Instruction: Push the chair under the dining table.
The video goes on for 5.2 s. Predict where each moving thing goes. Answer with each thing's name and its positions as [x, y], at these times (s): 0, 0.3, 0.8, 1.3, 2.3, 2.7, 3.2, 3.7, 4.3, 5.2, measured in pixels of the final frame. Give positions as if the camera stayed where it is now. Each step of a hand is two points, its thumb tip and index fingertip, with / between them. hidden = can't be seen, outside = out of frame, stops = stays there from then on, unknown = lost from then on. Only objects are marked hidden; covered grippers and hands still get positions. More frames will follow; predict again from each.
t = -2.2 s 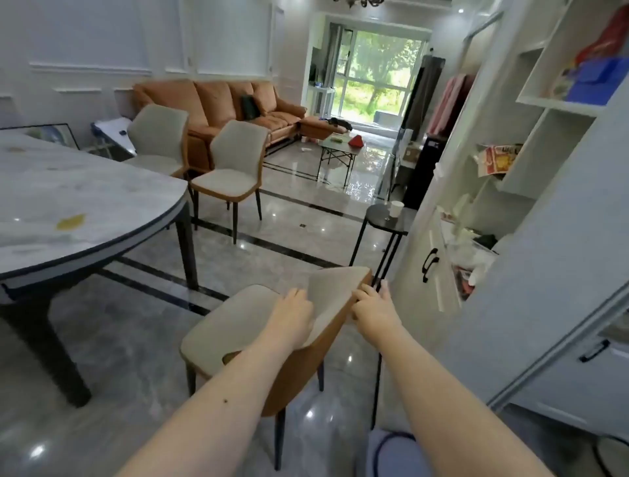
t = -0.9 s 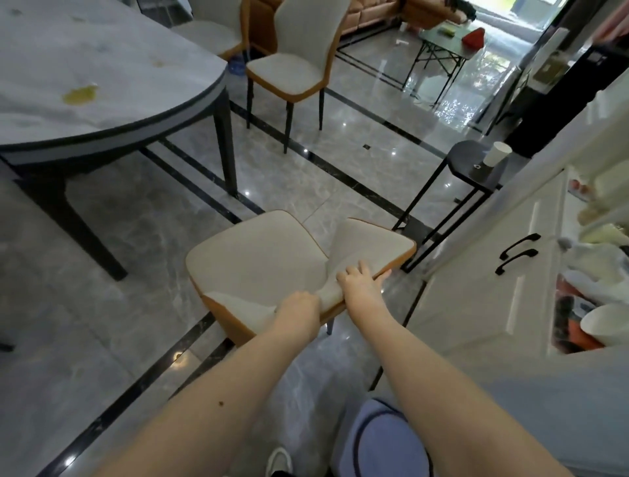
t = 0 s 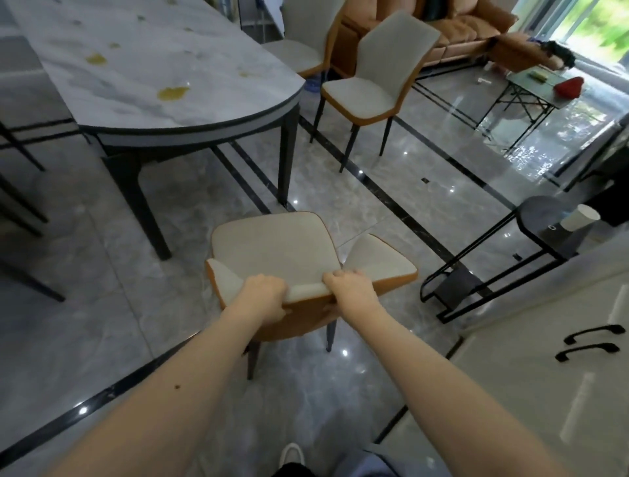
grey and orange dining chair: [295, 280] [294, 281] [282, 248] [268, 215] [241, 196] [305, 150] stops
grey and orange dining chair: [374, 84] [374, 84] [374, 84] [374, 84] [374, 84] [374, 84] [374, 84] [374, 84] [374, 84] [384, 73]
left hand: [293, 304]/[281, 288] [290, 298]/[277, 287] [280, 260]/[267, 253] [274, 206]/[263, 201] [347, 138]/[331, 136] [402, 112]/[388, 114] [430, 71]/[422, 76] [463, 60]/[454, 63] [457, 32]/[449, 33] [424, 22]/[408, 28]
right hand: [327, 298]/[326, 281] [315, 294]/[310, 275] [306, 258]/[297, 243] [294, 198]/[284, 187] [351, 145]/[339, 125] [409, 116]/[403, 98] [436, 76]/[434, 65] [472, 63]/[472, 54] [469, 35]/[466, 27] [415, 19]/[407, 20]

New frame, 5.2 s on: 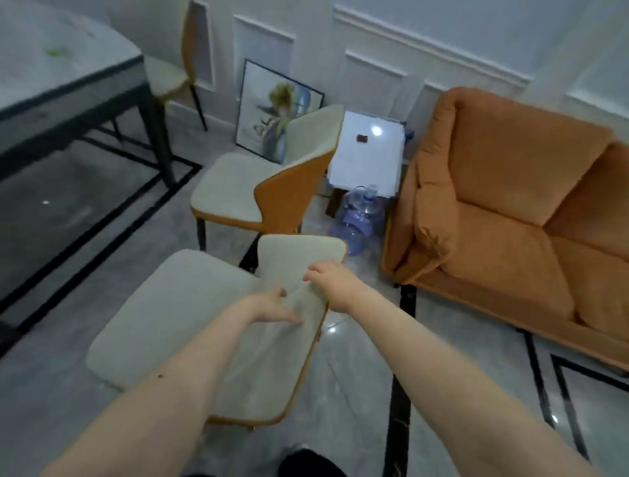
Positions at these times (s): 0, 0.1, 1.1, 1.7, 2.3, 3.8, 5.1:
grey and orange dining chair: [236, 325] [240, 333] [234, 326] [208, 308] [135, 265] [59, 229] [59, 229]
left hand: [306, 318]/[283, 293] [308, 322]/[280, 303] [296, 365]/[275, 350] [248, 337]/[231, 330] [120, 272]/[102, 261] [158, 195]/[142, 178] [349, 141]/[341, 130]
right hand: [322, 289]/[304, 273] [321, 296]/[300, 281] [325, 300]/[303, 297] [287, 284]/[268, 280] [172, 234]/[155, 223] [191, 180]/[177, 165] [367, 134]/[359, 124]

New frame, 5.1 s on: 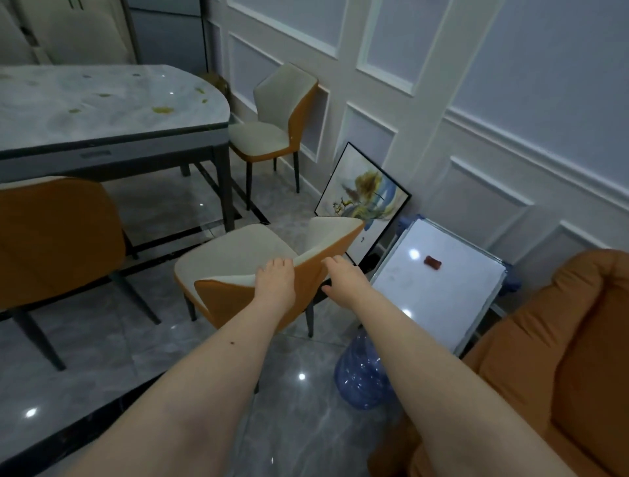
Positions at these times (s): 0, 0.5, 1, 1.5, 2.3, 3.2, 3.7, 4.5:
grey and orange dining chair: [260, 275] [268, 275] [254, 274] [231, 252] [203, 224] [189, 218] [176, 216] [193, 210]
left hand: [289, 283]/[289, 262] [286, 290]/[279, 260] [262, 298]/[260, 275] [216, 260]/[220, 239] [171, 189]/[171, 181] [146, 167]/[145, 158] [198, 145]/[198, 141] [292, 112]/[289, 112]
right hand: [323, 284]/[323, 262] [335, 255]/[319, 238] [313, 241]/[300, 237] [273, 215]/[261, 210] [223, 174]/[212, 168] [199, 162]/[188, 152] [224, 149]/[214, 138] [319, 120]/[313, 113]

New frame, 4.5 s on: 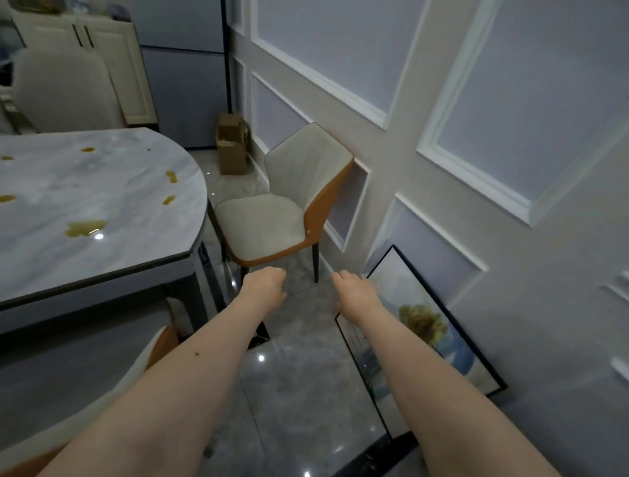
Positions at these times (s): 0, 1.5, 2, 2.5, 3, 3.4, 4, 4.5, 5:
grey and orange dining chair: [285, 207] [288, 193] [286, 201] [278, 211] [254, 214] [240, 216] stops
left hand: [286, 287]/[281, 280] [337, 184]/[328, 176] [328, 186]/[326, 183] [312, 198]/[308, 193] [262, 209]/[260, 206] [246, 209]/[242, 206] [257, 206]/[245, 202] [272, 140]/[264, 141] [276, 123]/[271, 124]
right hand: [342, 296]/[332, 275] [341, 160]/[343, 151] [339, 155]/[347, 146] [321, 166]/[333, 155] [279, 177]/[294, 171] [259, 175]/[270, 169] [262, 169]/[267, 166] [292, 142]/[289, 139] [290, 127]/[287, 125]

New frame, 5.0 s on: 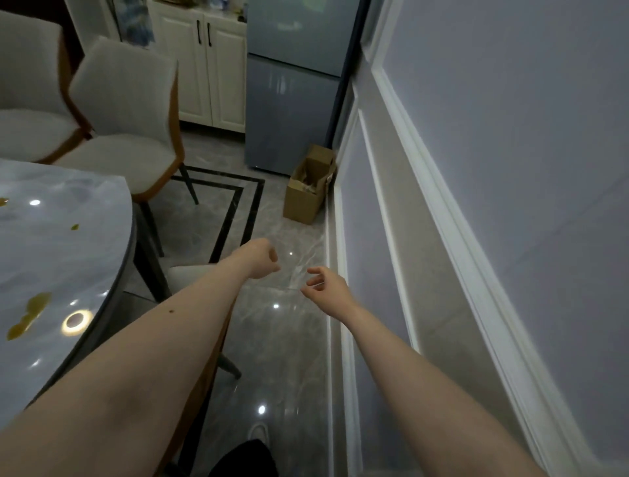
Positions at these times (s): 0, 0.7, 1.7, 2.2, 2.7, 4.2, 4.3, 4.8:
grey and orange dining chair: [123, 133] [123, 133] [123, 133] [123, 133] [125, 126] [130, 158] [128, 159] [110, 167]
left hand: [281, 264]/[275, 258] [270, 179]/[266, 180] [227, 95]/[223, 98] [217, 74]/[213, 75] [163, 35]/[160, 38] [155, 62]/[145, 67] [153, 62]/[143, 67] [134, 64]/[125, 68]
right hand: [303, 287]/[309, 270] [289, 185]/[292, 178] [245, 95]/[245, 92] [231, 73]/[231, 72] [190, 50]/[186, 50] [128, 57]/[125, 60] [127, 57]/[124, 61] [109, 57]/[105, 59]

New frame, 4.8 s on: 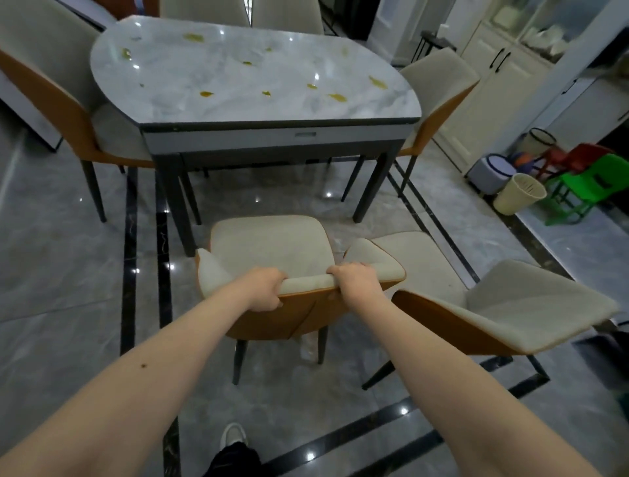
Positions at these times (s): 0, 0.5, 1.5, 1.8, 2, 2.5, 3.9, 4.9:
grey and orange dining chair: [290, 280] [271, 245] [262, 192] [254, 193] [253, 190] [248, 183] hidden [440, 233]
grey and orange dining chair: [467, 300] [467, 300] [467, 300] [467, 300] [467, 300] [467, 300] [428, 293] [423, 297]
left hand: [284, 301]/[289, 283] [264, 246]/[269, 233] [251, 172]/[257, 161] [236, 179]/[247, 166] [236, 179]/[244, 169] [267, 185]/[274, 165] [556, 348]/[534, 325] [522, 332]/[513, 311]
right hand: [332, 287]/[329, 275] [307, 238]/[304, 227] [287, 172]/[287, 163] [278, 179]/[277, 170] [276, 179]/[276, 167] [311, 183]/[308, 164] [595, 345]/[588, 318] [564, 316]/[548, 307]

